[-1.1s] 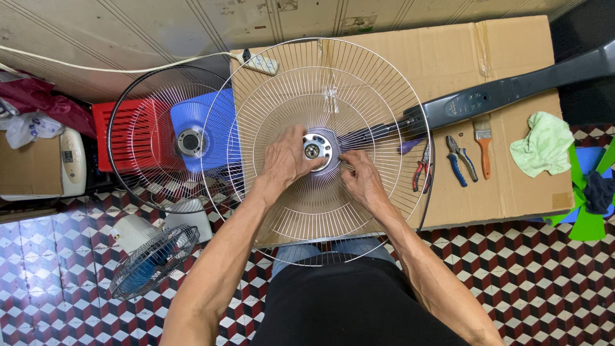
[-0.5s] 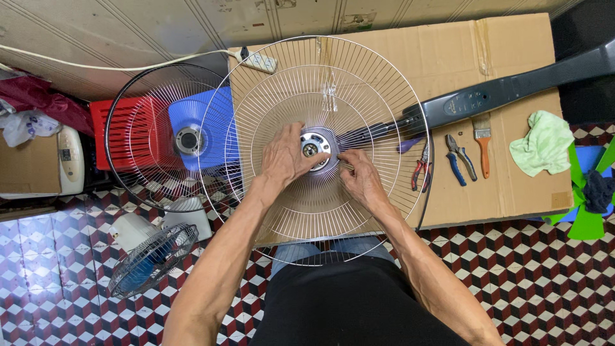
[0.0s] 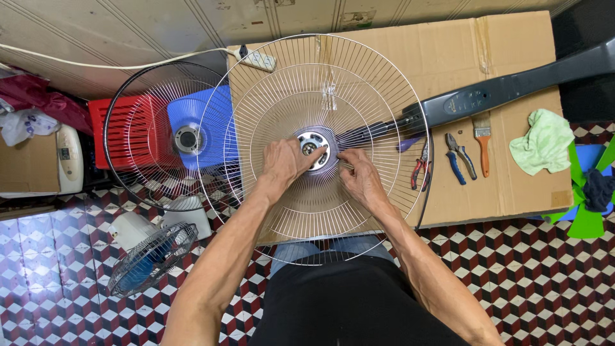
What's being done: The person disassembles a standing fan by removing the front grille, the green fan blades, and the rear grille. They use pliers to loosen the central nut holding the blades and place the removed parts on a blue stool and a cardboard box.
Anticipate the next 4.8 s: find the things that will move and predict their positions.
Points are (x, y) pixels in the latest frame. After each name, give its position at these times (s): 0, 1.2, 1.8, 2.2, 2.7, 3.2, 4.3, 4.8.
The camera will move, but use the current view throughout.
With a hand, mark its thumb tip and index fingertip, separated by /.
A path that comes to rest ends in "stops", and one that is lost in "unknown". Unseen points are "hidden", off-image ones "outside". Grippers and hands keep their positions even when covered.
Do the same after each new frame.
black plastic lock nut: hidden hidden hidden hidden hidden (229, 189) (390, 214) (480, 187)
left hand: (324, 155)/(295, 148) (319, 162)/(302, 140) (318, 164)/(305, 144) (316, 171)/(318, 133) (329, 153)/(303, 144) (240, 193)/(208, 170) (379, 237)/(396, 193) (401, 229)/(391, 190)
right hand: (342, 169)/(339, 154) (340, 170)/(338, 155) (341, 171)/(340, 157) (339, 172)/(339, 158) (343, 172)/(340, 158) (325, 184)/(326, 168) (382, 231)/(406, 201) (473, 189)/(499, 179)

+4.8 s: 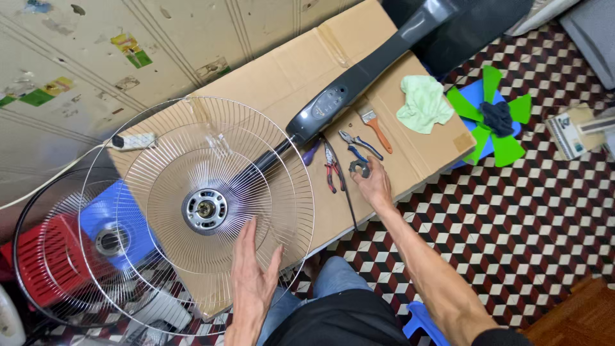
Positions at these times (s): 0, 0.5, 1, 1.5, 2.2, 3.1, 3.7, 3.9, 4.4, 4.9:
black plastic lock nut: (359, 168) (334, 159) stops
purple-handled screwdriver: (311, 153) (311, 153) (311, 153) (311, 153) (311, 153) (296, 169) (327, 187) (378, 167) (275, 221) (209, 212)
left hand: (279, 249)/(249, 219) (254, 266)/(222, 249) (244, 255)/(250, 255) (111, 299)/(87, 294) (199, 249)/(167, 237) (201, 248)/(168, 241) (203, 242)/(169, 231) (201, 248)/(177, 230) (199, 246)/(186, 228) (187, 235)/(185, 228)
right hand: (353, 173)/(370, 155) (341, 163)/(353, 142) (378, 156)/(382, 147) (343, 141)/(346, 137) (351, 179)/(350, 181) (294, 167)/(300, 178) (330, 193)/(333, 193) (365, 179)/(369, 172) (237, 250)/(252, 244) (162, 231)/(170, 219)

